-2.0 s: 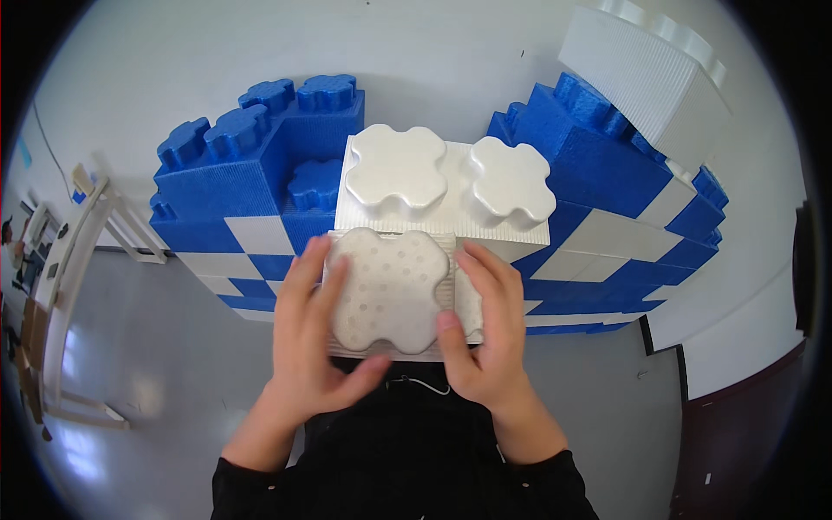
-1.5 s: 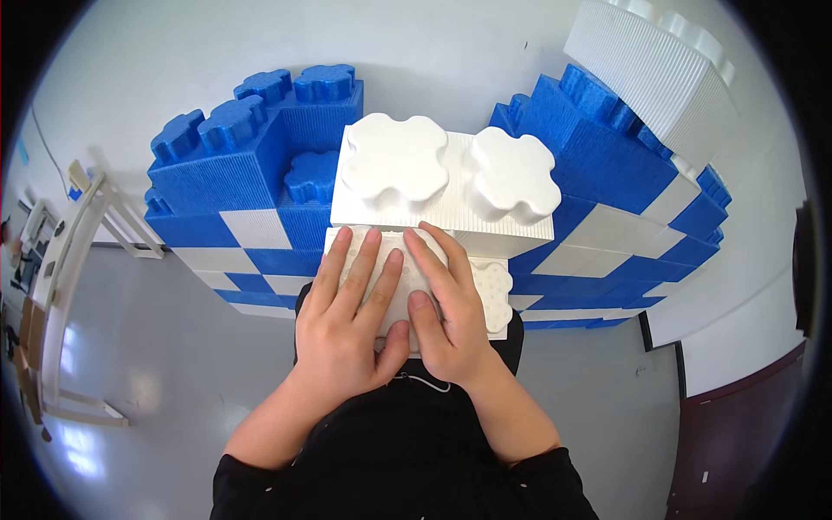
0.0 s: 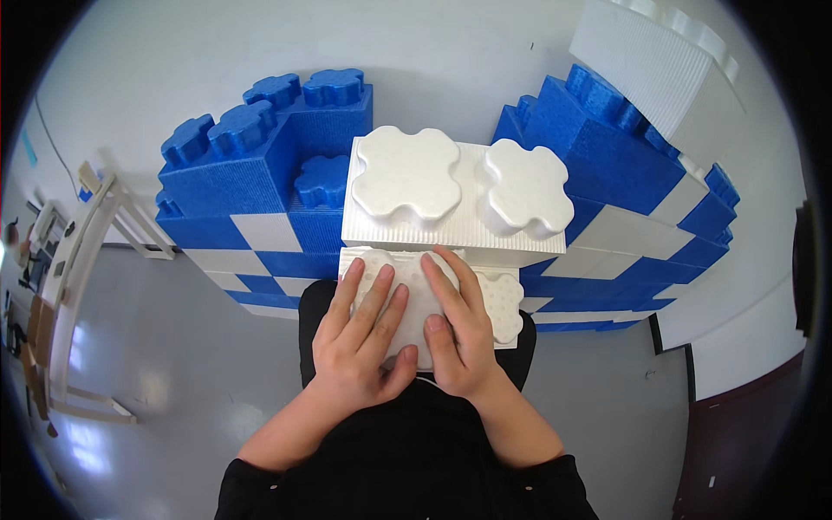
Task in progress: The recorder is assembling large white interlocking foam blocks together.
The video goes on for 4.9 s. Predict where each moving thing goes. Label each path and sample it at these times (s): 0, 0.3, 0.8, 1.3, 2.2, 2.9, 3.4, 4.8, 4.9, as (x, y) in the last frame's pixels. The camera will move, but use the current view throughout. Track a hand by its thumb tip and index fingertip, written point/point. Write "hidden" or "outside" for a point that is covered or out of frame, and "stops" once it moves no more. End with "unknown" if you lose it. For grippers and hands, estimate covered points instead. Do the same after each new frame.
white single-stud foam block: (398, 309) (401, 307) (397, 307) (391, 309) (391, 316) (392, 315) (393, 317) (385, 323) (387, 324)
left hand: (406, 342)/(403, 292) (397, 343)/(395, 295) (338, 300)/(357, 285) (328, 308)/(351, 292) (331, 323)/(350, 297) (318, 319)/(349, 299) (323, 323)/(346, 296) (319, 332)/(338, 298) (317, 334)/(338, 300)
right hand: (432, 320)/(430, 263) (435, 318)/(430, 263) (472, 296)/(456, 271) (450, 312)/(446, 274) (450, 327)/(450, 283) (452, 326)/(454, 281) (454, 330)/(456, 285) (457, 335)/(458, 291) (457, 336)/(458, 292)

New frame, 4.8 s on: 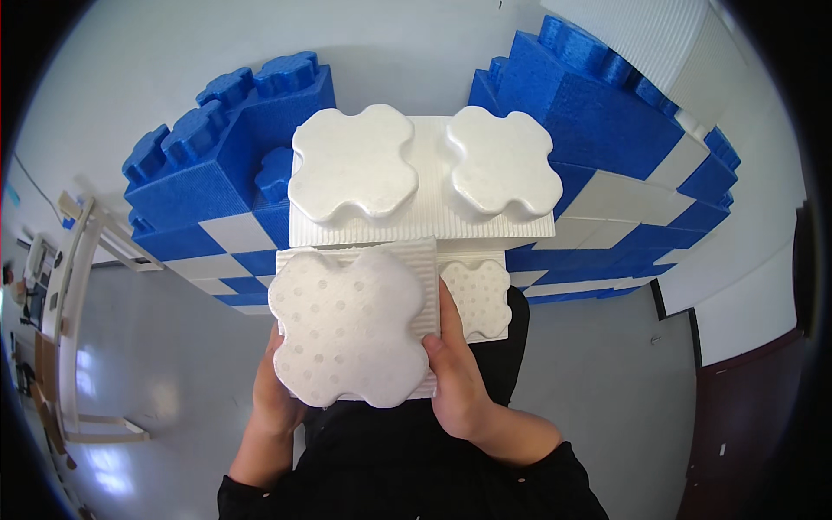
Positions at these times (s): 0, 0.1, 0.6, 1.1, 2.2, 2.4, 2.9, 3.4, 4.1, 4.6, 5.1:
white single-stud foam block: (351, 326) (354, 327) (386, 351) (527, 322) (513, 298) (504, 285) (512, 290) (516, 301) (510, 300) (505, 301) (503, 300)
left hand: (281, 344)/(304, 301) (279, 346)/(305, 303) (310, 368)/(323, 315) (466, 348)/(427, 287) (450, 315)/(424, 278) unknown
right hand: (428, 336)/(431, 282) (428, 337)/(432, 283) (461, 361)/(456, 290) (587, 319)/(566, 290) (559, 296)/(546, 276) (550, 289)/(537, 270) (546, 290)/(527, 275) (546, 296)/(533, 267) (555, 302)/(535, 275) (562, 306)/(537, 277) (566, 304)/(537, 280)

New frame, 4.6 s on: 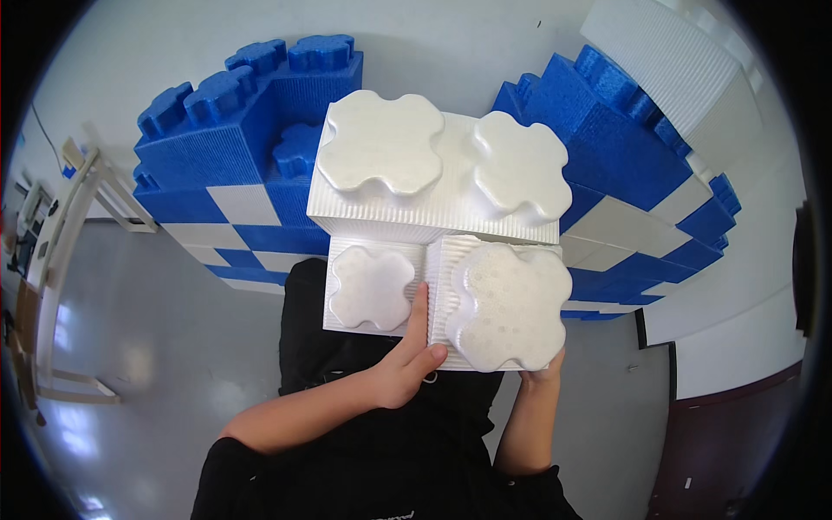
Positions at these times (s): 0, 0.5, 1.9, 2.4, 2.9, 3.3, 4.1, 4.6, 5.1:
white single-stud foam block: (504, 305) (503, 304) (360, 304) (361, 306) (368, 292) stops
left hand: (448, 348)/(423, 290) (446, 355)/(418, 292) (301, 343)/(318, 309) (274, 354)/(288, 262) (389, 352)/(397, 277) (388, 351)/(401, 280) (393, 340)/(398, 276) (394, 344)/(382, 289) (393, 347)/(381, 293)
right hand: (556, 317)/(535, 287) (561, 315)/(536, 289) (432, 310)/(423, 272) (430, 326)/(458, 266) (409, 341)/(447, 249) unknown

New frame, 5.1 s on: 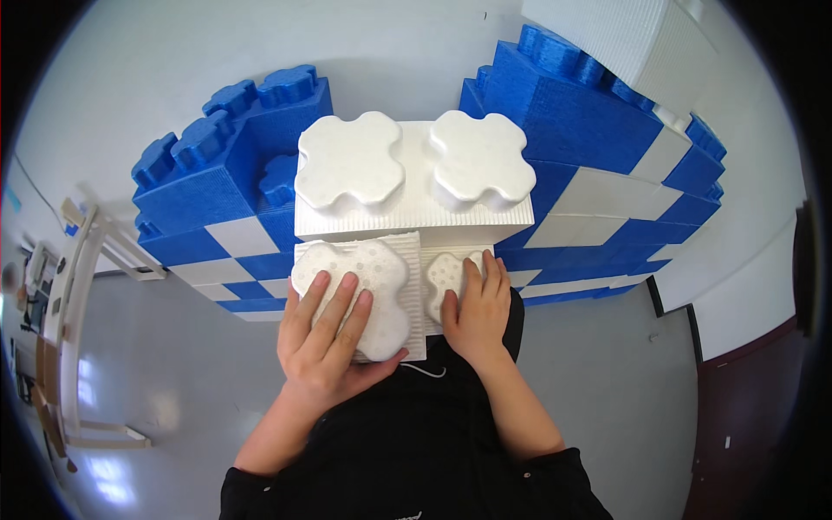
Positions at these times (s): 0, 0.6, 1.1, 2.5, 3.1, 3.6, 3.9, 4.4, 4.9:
white single-stud foam block: (355, 298) (359, 296) (364, 297) (356, 296) (355, 297) (357, 297) (339, 296) (331, 301) (362, 305)
left hand: (389, 345)/(365, 294) (351, 357)/(304, 297) (365, 358)/(314, 302) (295, 308)/(319, 289) (291, 314)/(318, 293) (288, 318)/(311, 293) (279, 324)/(303, 295) (272, 330)/(293, 297) (285, 329)/(313, 303)
right hand: (452, 296)/(472, 261) (395, 357)/(427, 280) (376, 353)/(413, 292) (419, 289)/(413, 254) (414, 297)/(418, 252) (414, 299)/(418, 252) (401, 302)/(415, 250) (393, 308)/(417, 251) (426, 312)/(425, 255)

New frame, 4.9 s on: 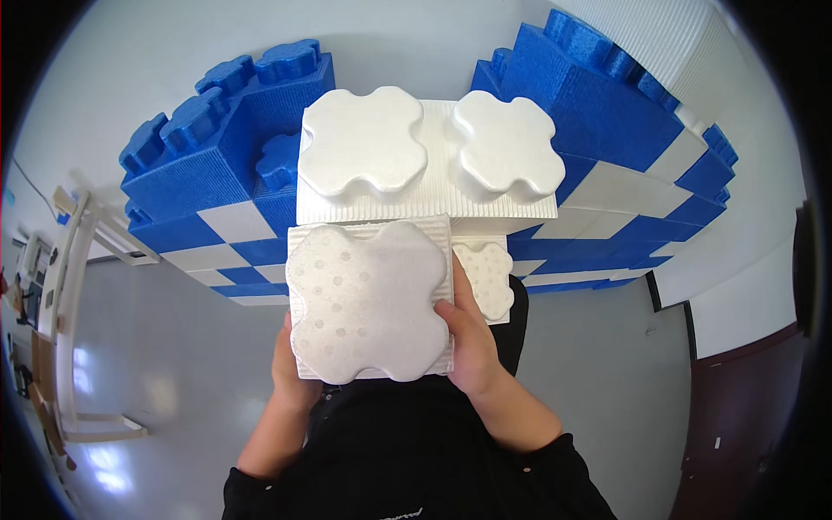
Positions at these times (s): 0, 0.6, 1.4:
white single-stud foam block: (368, 302) (319, 371) (362, 310)
left hand: (284, 327)/(313, 297) (246, 359)/(272, 309) (260, 250)/(278, 222)
right hand: (439, 312)/(436, 248) (420, 393)/(451, 270) (423, 388)/(448, 344)

